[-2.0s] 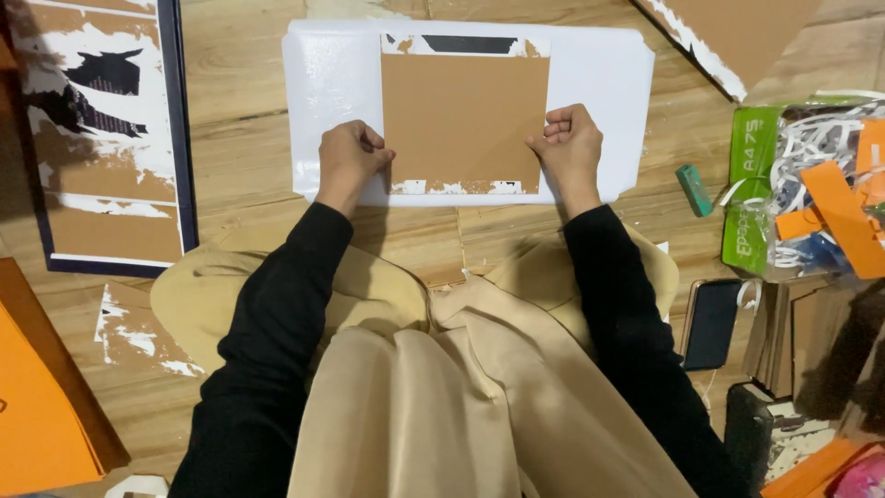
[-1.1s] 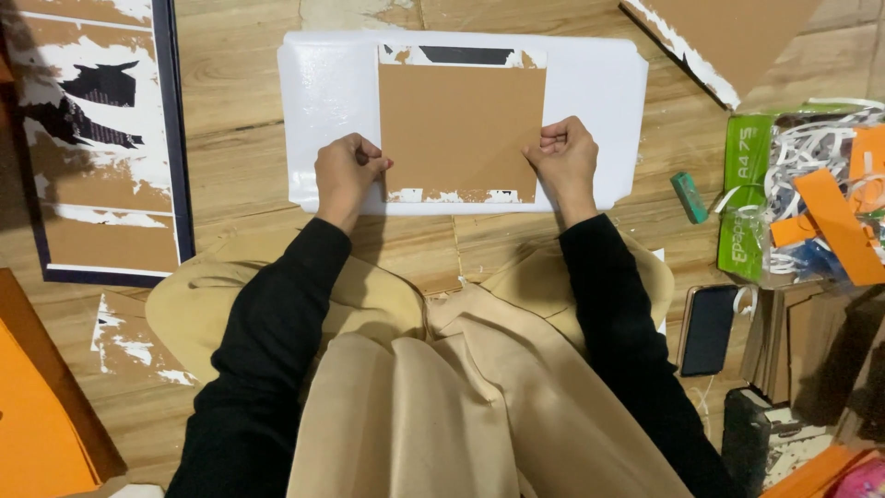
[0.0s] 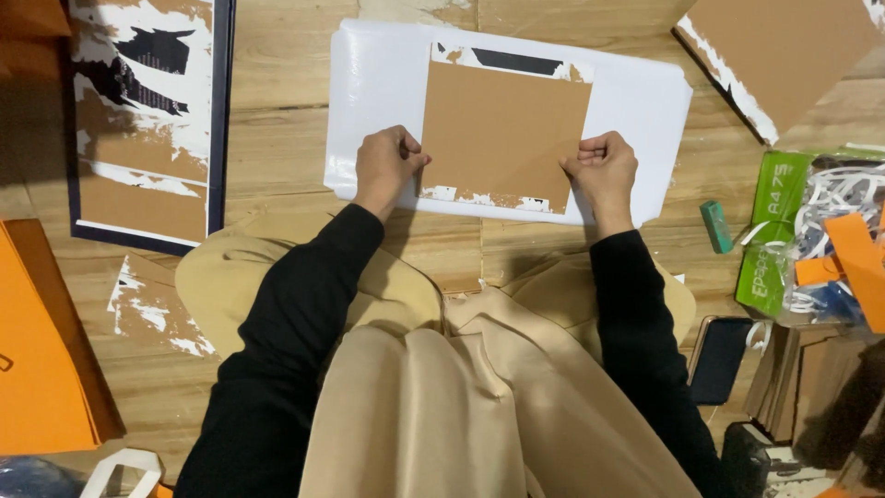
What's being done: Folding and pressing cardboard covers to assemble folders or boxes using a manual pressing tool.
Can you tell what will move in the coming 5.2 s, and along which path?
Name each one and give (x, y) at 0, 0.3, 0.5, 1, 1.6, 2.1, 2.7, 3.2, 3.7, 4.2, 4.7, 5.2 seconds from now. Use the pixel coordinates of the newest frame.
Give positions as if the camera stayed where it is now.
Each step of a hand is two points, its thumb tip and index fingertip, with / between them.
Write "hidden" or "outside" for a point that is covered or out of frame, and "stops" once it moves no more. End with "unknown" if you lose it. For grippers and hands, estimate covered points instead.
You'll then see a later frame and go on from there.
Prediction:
left hand: (425, 160)/(416, 153) (425, 162)/(416, 153) (426, 161)/(416, 153) (413, 182)/(417, 111) (416, 184)/(419, 113) (415, 185)/(419, 112) (414, 186)/(422, 114) (416, 186)/(425, 112) (417, 185)/(426, 110) stops

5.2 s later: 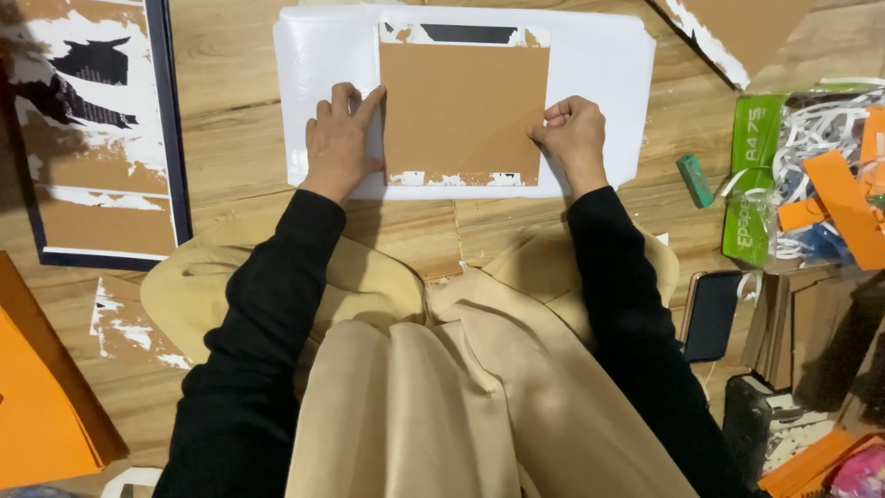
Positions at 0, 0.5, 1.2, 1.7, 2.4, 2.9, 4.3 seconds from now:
large brown cardboard panel with black strip: (463, 107) (463, 107) (464, 106) (467, 107) (466, 104) (438, 103) (415, 99)
small cardboard panel with white patches: (144, 324) (144, 324) (144, 324) (144, 324) (144, 324) (144, 324) (176, 327)
glossy white cover sheet: (463, 104) (463, 104) (463, 104) (463, 104) (458, 101) (426, 101) (414, 97)
left hand: (378, 166)/(378, 90) (379, 169)/(379, 90) (379, 168)/(379, 91) (418, 175)/(436, 123) (355, 144)/(347, 94) (380, 167)/(367, 102) (186, 342)/(118, 370)
right hand: (529, 131)/(549, 122) (529, 129)/(549, 120) (532, 129)/(549, 118) (542, 132)/(551, 119) (531, 130)/(548, 120) (504, 132)/(520, 124) (568, 155)/(569, 144)

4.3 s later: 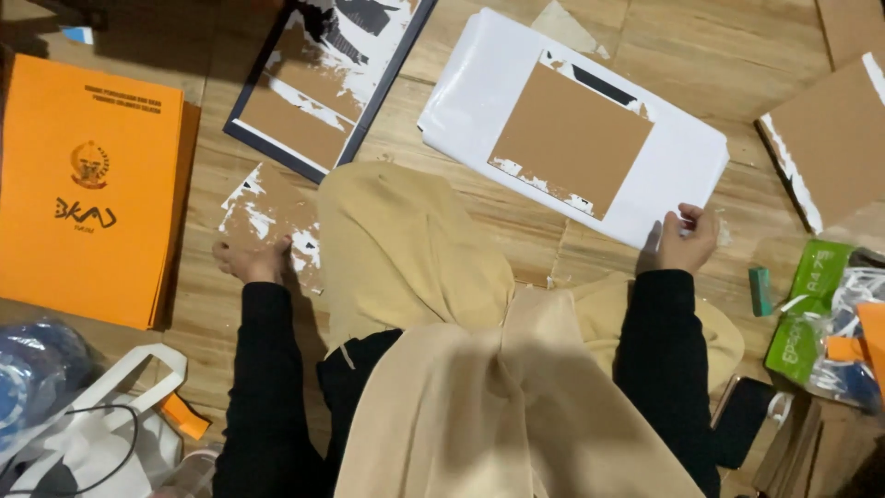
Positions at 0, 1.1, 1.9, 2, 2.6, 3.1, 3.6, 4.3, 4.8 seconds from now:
small cardboard panel with white patches: (279, 228) (496, 116) (663, 178) (680, 188) (651, 183) stops
left hand: (290, 241)/(221, 239) (449, 97)/(454, 83) (636, 143)/(639, 133) (634, 151)/(640, 134) (625, 188)/(649, 144) stops
right hand: (677, 218)/(681, 209) (640, 179)/(629, 167) (693, 193)/(695, 195) (715, 196)/(717, 197) (688, 185)/(690, 188) stops

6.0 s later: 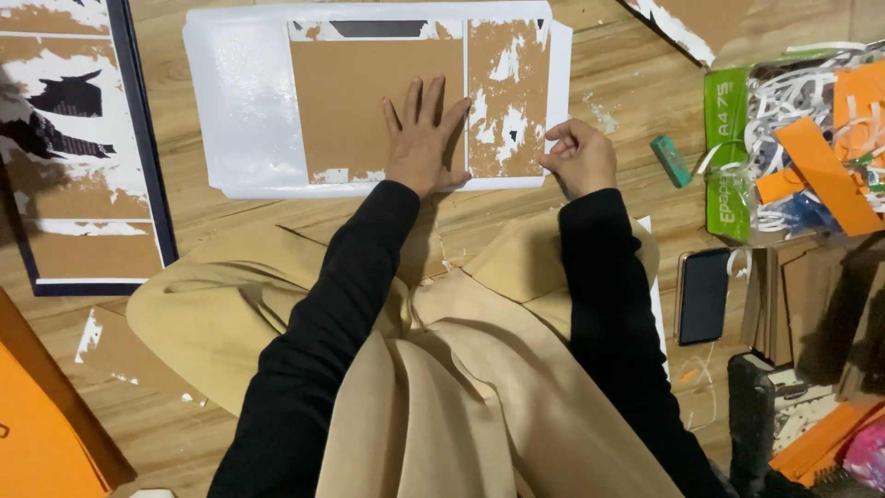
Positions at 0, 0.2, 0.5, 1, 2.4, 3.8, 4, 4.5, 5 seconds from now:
left hand: (465, 179)/(467, 100) (466, 180)/(469, 99) (467, 181)/(469, 100) (467, 181)/(469, 102) (436, 126)/(418, 64) (297, 62)/(293, 37) stops
right hand: (542, 160)/(548, 140) (543, 159)/(548, 142) (544, 158)/(549, 142) (543, 158)/(550, 142) (556, 135)/(561, 131) (476, 131)/(466, 86) stops

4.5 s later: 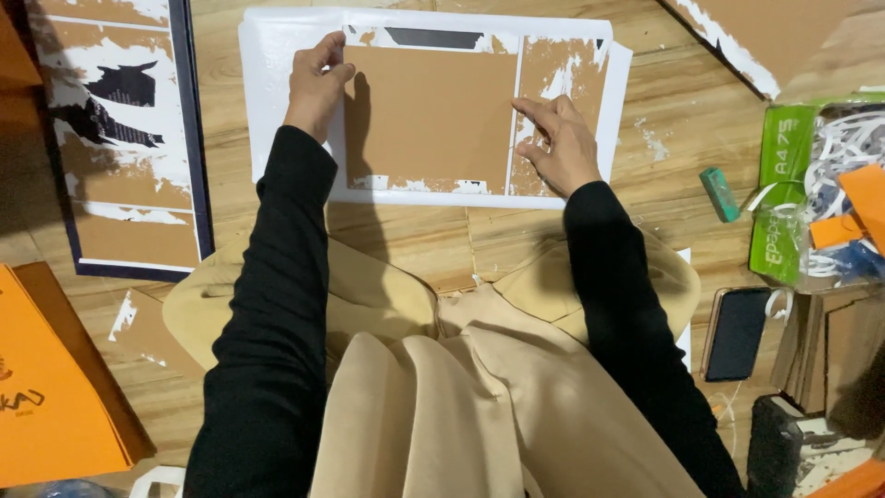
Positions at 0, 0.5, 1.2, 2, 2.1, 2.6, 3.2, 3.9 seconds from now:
left hand: (350, 66)/(345, 38) (351, 64)/(343, 35) (364, 70)/(343, 38) (346, 164)/(331, 148) (347, 180)/(334, 166) (356, 198)/(342, 171) (359, 201)/(344, 173) (503, 161)/(511, 104)
right hand: (519, 148)/(515, 101) (517, 148)/(513, 101) (503, 176)/(513, 101) (500, 195)/(512, 108) (498, 194)/(511, 107) (504, 195)/(512, 107) (504, 197)/(513, 107) (557, 147)/(556, 119)

